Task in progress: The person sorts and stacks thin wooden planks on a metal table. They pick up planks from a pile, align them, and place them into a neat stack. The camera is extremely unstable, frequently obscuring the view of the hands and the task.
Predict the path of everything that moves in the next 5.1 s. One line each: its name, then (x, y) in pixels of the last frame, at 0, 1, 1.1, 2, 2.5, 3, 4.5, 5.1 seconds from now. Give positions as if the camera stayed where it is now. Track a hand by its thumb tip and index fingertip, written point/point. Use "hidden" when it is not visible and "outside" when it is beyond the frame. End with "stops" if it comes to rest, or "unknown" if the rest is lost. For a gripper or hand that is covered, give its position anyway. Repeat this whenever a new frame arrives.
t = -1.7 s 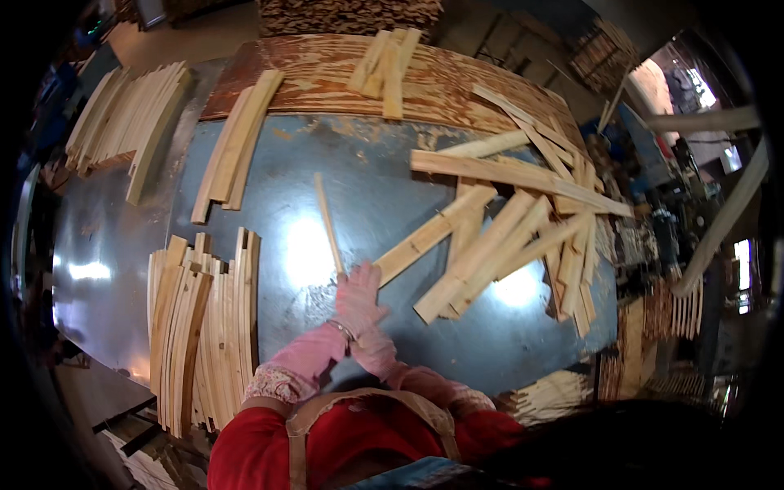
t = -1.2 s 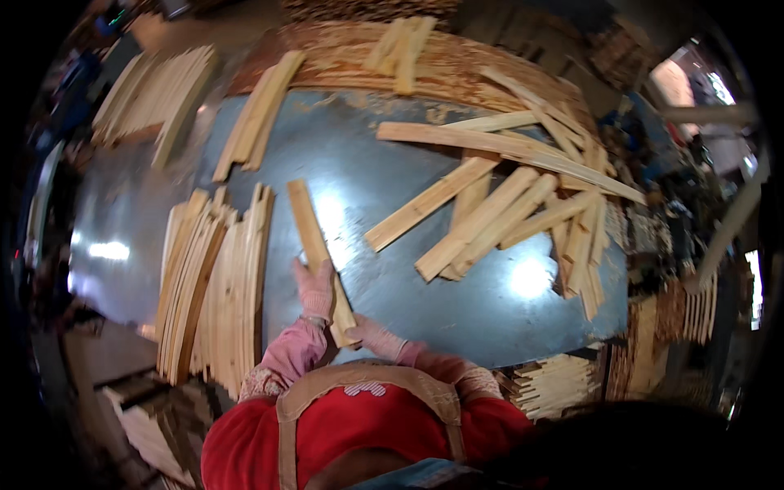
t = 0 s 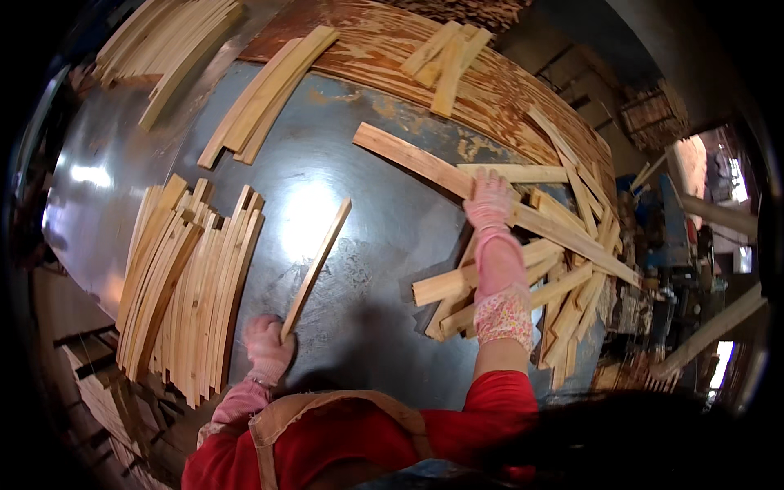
knotted wooden plank: (316, 269) (253, 282) (253, 282) (253, 282) hidden hidden hidden hidden
thin pale wooden plank: (539, 223) (450, 234) (439, 253) (243, 303) (217, 315) (217, 315) hidden hidden
reddish wooden plank: (423, 165) (423, 165) (423, 165) (338, 279) (260, 286) (263, 311) hidden hidden
thin pale wooden plank: hidden hidden hidden hidden hidden hidden (544, 269) (487, 278)
tan wooden plank: hidden hidden hidden hidden hidden hidden (524, 277) (489, 283)
left hand: (288, 334)/(280, 328) (369, 327)/(366, 312) (374, 325)/(373, 310) (250, 351)/(225, 326) (245, 349)/(222, 327) (187, 341)/(177, 331) (471, 279)/(467, 259) (404, 322)/(391, 300)
right hand: (465, 202)/(477, 174) (438, 211)/(454, 214) (435, 205)/(446, 211) (327, 312)/(336, 307) (261, 206)/(272, 182) (270, 282)/(278, 276) (509, 291)/(519, 295) (482, 289)/(481, 283)

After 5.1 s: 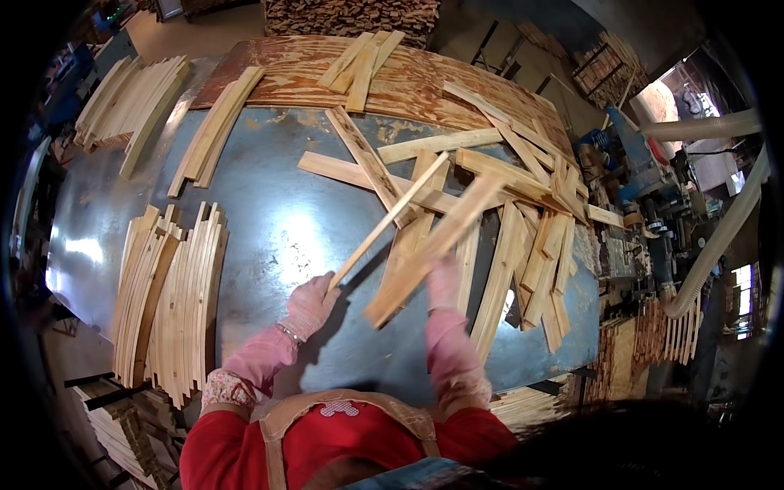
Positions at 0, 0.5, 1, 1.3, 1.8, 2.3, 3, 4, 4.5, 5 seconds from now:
plank with dark bark streak: (371, 163) (369, 160) (384, 184) (595, 74) hidden hidden hidden hidden hidden hidden
thin pale wooden plank: (388, 220) (270, 280) (219, 293) (219, 293) (219, 293) (219, 293) hidden hidden hidden hidden
tan wooden plank: (435, 249) (273, 294) (222, 307) (226, 308) (226, 308) (226, 308) (226, 308) hidden hidden hidden
light wooden plank: hidden hidden hidden hidden (528, 167) (502, 164) (422, 288) (236, 313) (228, 325) (228, 325)
long tan wooden plank: (466, 269) (466, 269) (466, 269) (466, 269) (466, 269) (466, 269) (466, 269) (411, 313) (306, 290) (238, 323)
tan wooden plank: (405, 227) (405, 227) (405, 227) (405, 227) (405, 227) (405, 227) (405, 227) (405, 227) (407, 247) (360, 213)
left hand: (346, 294)/(335, 278) (270, 356)/(256, 338) (223, 363)/(196, 347) (223, 360)/(193, 346) (225, 359)/(195, 343) (275, 330)/(247, 306) (399, 299)/(399, 262) (229, 363)/(207, 344) (276, 365)/(265, 356) (290, 336)/(280, 319)
right hand: (430, 257)/(431, 253) (379, 225)/(396, 206) (393, 233)/(391, 243) (584, 110)/(579, 115) (469, 188)/(470, 171) (479, 165)/(492, 153) (430, 313)/(432, 287) (419, 322)/(415, 314) (371, 279)/(393, 265) (361, 250)/(375, 244)

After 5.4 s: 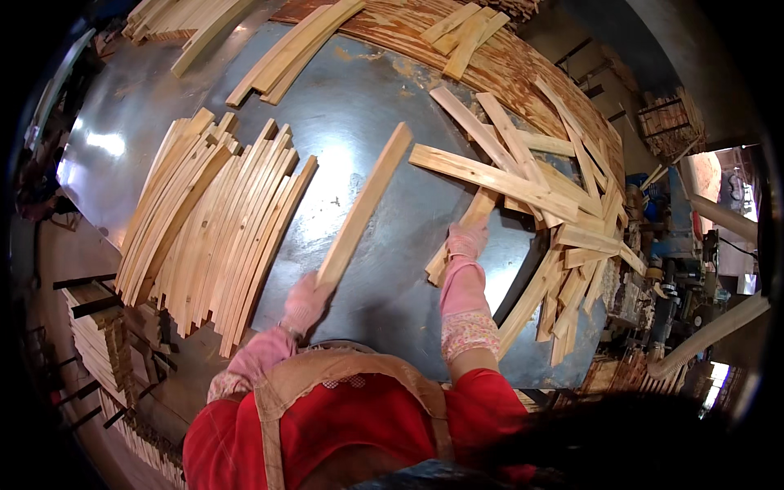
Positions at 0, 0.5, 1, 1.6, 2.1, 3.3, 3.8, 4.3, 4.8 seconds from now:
pinkish wooden plank: (478, 132) (403, 162) (390, 150) (466, 136) (466, 136) (466, 136) hidden hidden hidden
tan wooden plank: (364, 208) (307, 229) (319, 214) (336, 215) (294, 153) hidden hidden hidden hidden
yellowish wooden plank: (463, 233) (359, 253) (338, 238) (349, 216) (305, 157) hidden hidden hidden hidden
golden wooden plank: hidden (372, 258) (390, 252) (400, 244) (313, 161) hidden hidden hidden hidden
light wooden plank: hidden hidden hidden hidden (452, 160) (476, 137) (415, 169) (406, 179) (402, 188)
pale wooden plank: hidden hidden hidden hidden hidden (457, 171) (413, 188) (409, 187) (406, 194)
tan wooden plank: hidden hidden hidden (509, 175) (509, 175) (509, 175) (462, 139) (424, 186) (414, 194)
pale knotted wooden plank: hidden (484, 168) (484, 168) (484, 168) (484, 168) (484, 168) (484, 168) (483, 160) (415, 208)
left hand: (331, 286)/(323, 281) (285, 310)/(277, 304) (313, 313)/(288, 285) (315, 312)/(307, 273) (265, 266)/(268, 219) (422, 183)/(423, 162) (383, 206)/(397, 212) (373, 219)/(396, 227) (376, 212)/(405, 234)
right hand: (452, 226)/(486, 219) (362, 265)/(363, 244) (398, 234)/(386, 238) (395, 249)/(401, 244) (270, 288)/(284, 269) (443, 168)/(456, 171) (465, 200)/(479, 192) (453, 189)/(476, 181) (417, 252)/(421, 241)

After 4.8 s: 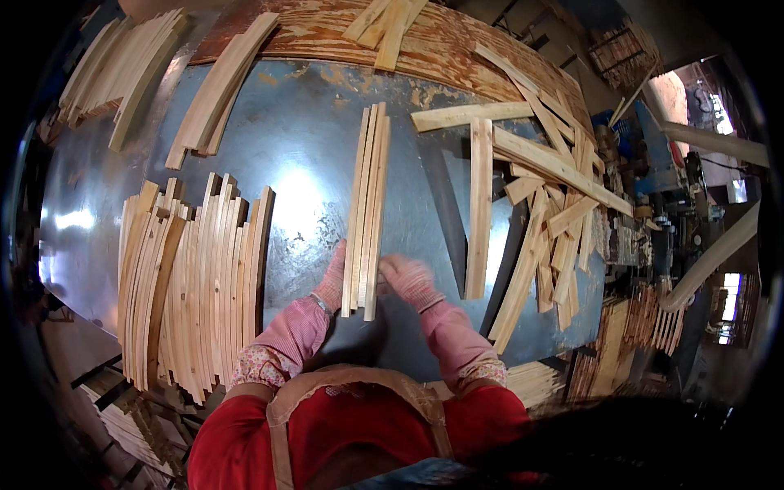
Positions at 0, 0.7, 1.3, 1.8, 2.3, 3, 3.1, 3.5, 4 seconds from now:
light wooden plank: (355, 211) (359, 245) (284, 264) (270, 288) (270, 288) hidden hidden hidden hidden
pale wooden plank: (364, 208) (365, 239) (290, 260) (282, 291) hidden hidden hidden hidden hidden
tan wooden plank: (371, 208) (374, 242) (299, 264) (290, 288) hidden hidden hidden hidden hidden
pale knotted wooden plank: (379, 218) (380, 247) (303, 268) (301, 292) hidden hidden hidden hidden hidden
long pale wooden plank: (479, 208) (479, 208) (479, 208) (479, 208) (479, 208) (479, 208) (479, 208) (309, 109) (325, 178)
long tan wooden plank: (519, 272) (519, 272) (499, 285) (361, 271) (313, 275) (288, 279) stops
thin pale wooden plank: hidden (513, 278) (508, 296) (377, 287) (325, 290) (291, 291) (291, 274) stops
left hand: (339, 237)/(374, 250) (339, 274)/(374, 283) (296, 354)/(264, 319) (370, 332)/(345, 302) (297, 345)/(283, 328) (169, 331)/(144, 319) (163, 328)/(138, 318) (263, 258)/(247, 236) (355, 233)/(344, 226)
right hand: (393, 262)/(394, 249) (380, 278)/(382, 276) (485, 329)/(486, 317) (379, 327)/(377, 315) (315, 335)/(336, 303) (308, 321)/(312, 290) (325, 256)/(330, 224) (374, 130)/(381, 101) (423, 207)/(436, 179)

